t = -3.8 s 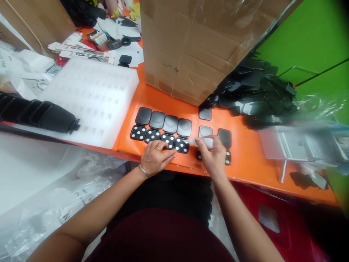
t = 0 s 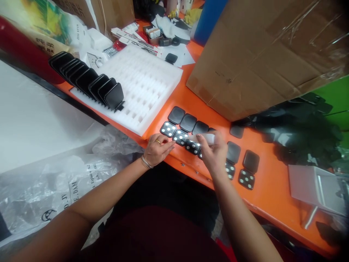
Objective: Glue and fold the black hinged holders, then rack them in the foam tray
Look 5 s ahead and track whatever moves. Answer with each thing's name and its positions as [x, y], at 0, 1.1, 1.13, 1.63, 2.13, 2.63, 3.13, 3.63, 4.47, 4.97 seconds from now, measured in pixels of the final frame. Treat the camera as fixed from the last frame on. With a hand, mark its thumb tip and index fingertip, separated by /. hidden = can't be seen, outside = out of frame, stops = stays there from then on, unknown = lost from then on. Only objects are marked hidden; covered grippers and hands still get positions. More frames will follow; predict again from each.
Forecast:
small white glue bottle: [205, 138] [187, 124] [187, 123] [187, 127] [183, 130] [227, 155] [340, 218] outside hidden hidden
black square plate: hidden hidden hidden hidden hidden hidden hidden hidden [278, 138] [274, 163]
left hand: [172, 147]/[176, 142] [165, 140]/[168, 136] [165, 140]/[168, 136] [163, 140]/[166, 136] [163, 141]/[166, 136] [161, 139]/[164, 134] [164, 140]/[165, 134] [164, 140]/[166, 135] [162, 139]/[166, 134] [171, 131]/[174, 126]
right hand: [198, 133]/[203, 138] [181, 120]/[186, 124] [181, 120]/[186, 124] [179, 123]/[185, 128] [177, 127]/[182, 130] [233, 158]/[227, 150] [339, 226]/[334, 209] [348, 222]/outside [288, 148]/[281, 147] unknown

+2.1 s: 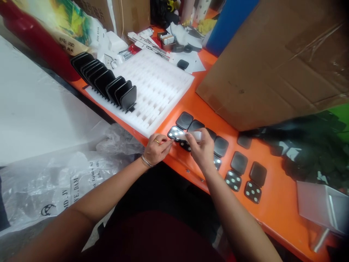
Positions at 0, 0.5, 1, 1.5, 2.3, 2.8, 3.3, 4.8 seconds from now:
small white glue bottle: [194, 136] [239, 167] outside outside hidden hidden hidden hidden
black square plate: hidden hidden hidden hidden [289, 153] [284, 178] [278, 205] [292, 219]
left hand: [171, 145]/[175, 140] [168, 143]/[172, 138] [171, 144]/[173, 139] [172, 144]/[175, 139] [170, 143]/[174, 139] [180, 136]/[183, 131] [187, 120]/[189, 110] [183, 122]/[189, 128]
right hand: [188, 132]/[192, 136] [246, 170]/[238, 161] outside outside [300, 164]/[292, 163] unknown

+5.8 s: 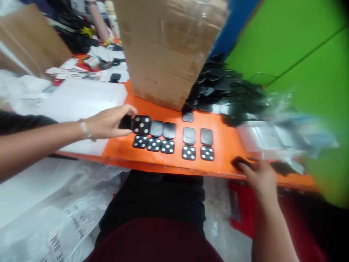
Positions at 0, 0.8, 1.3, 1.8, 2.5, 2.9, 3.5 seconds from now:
black hinged holder: [133, 124] [160, 184] [160, 191] [160, 193] [161, 190] [162, 186] [168, 185]
black square plate: [239, 164] [199, 167] [168, 181] [168, 182] [169, 178] [169, 174] [173, 173]
left hand: [133, 130]/[137, 117] [167, 184]/[168, 173] [167, 194]/[170, 182] [168, 195]/[171, 184] [168, 177]/[170, 181] [167, 175]/[169, 177] [177, 185]/[173, 175]
right hand: [241, 163]/[246, 159] [205, 167]/[207, 169] [171, 178]/[176, 181] [171, 179]/[175, 182] [173, 174]/[174, 178] [173, 174]/[176, 168] [171, 175]/[175, 174]

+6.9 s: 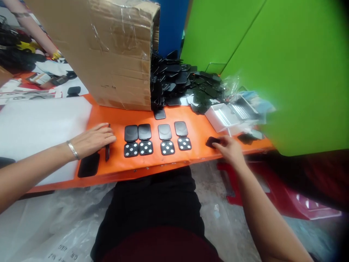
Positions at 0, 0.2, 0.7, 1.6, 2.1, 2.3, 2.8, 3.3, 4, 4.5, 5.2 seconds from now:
black hinged holder: [107, 146] [112, 155] [125, 183] [140, 185] [141, 188] [142, 188] [143, 189] [141, 189] [142, 192] [142, 191] [146, 186]
black square plate: [213, 143] [213, 143] [183, 149] [150, 170] [147, 174] [148, 175] [148, 176] [145, 175] [148, 176] [148, 176] [151, 173]
right hand: [214, 143]/[216, 140] [213, 145]/[215, 141] [184, 154]/[187, 144] [154, 164]/[157, 166] [149, 168]/[154, 169] [149, 168]/[154, 169] [149, 169]/[154, 170] [150, 171]/[152, 174] [151, 169]/[155, 175] [150, 169]/[155, 174] [153, 170]/[161, 170]

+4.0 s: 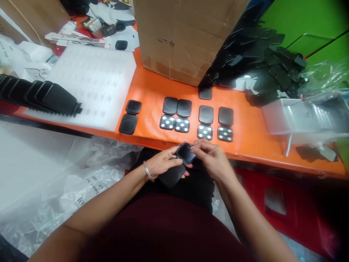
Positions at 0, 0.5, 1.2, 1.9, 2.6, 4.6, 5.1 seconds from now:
black hinged holder: [178, 164] [179, 163] [181, 161] [185, 162] [180, 157] [7, 70] [56, 71]
black square plate: [186, 152] [186, 152] [188, 151] [188, 150] [187, 146] [22, 72] [64, 66]
left hand: [187, 161]/[189, 151] [187, 160]/[189, 150] [186, 150]/[188, 150] [189, 162]/[188, 151] [192, 155]/[188, 147] [3, 63]/[19, 60] [40, 49]/[50, 47]
right hand: [191, 146]/[193, 154] [191, 146]/[192, 152] [189, 148]/[198, 151] [178, 150]/[184, 148] [187, 138]/[187, 145] unknown

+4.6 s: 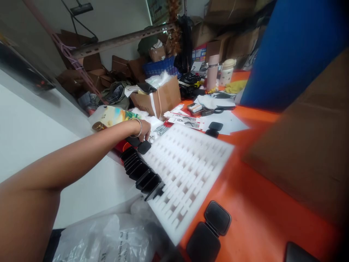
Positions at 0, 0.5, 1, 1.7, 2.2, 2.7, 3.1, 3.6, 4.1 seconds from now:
black hinged holder: [139, 144] [166, 164] [161, 185] [157, 199] [158, 197] [157, 190] [151, 193] outside [137, 221]
black square plate: [145, 147] [176, 171] hidden hidden hidden hidden hidden hidden hidden
left hand: [140, 140]/[148, 140] [168, 155]/[174, 152] [156, 184]/[165, 183] [155, 204]/[175, 201] [158, 205]/[174, 188] [166, 186]/[174, 185] [161, 193]/[169, 194] [81, 215]/[104, 185] [134, 208]/[142, 195]

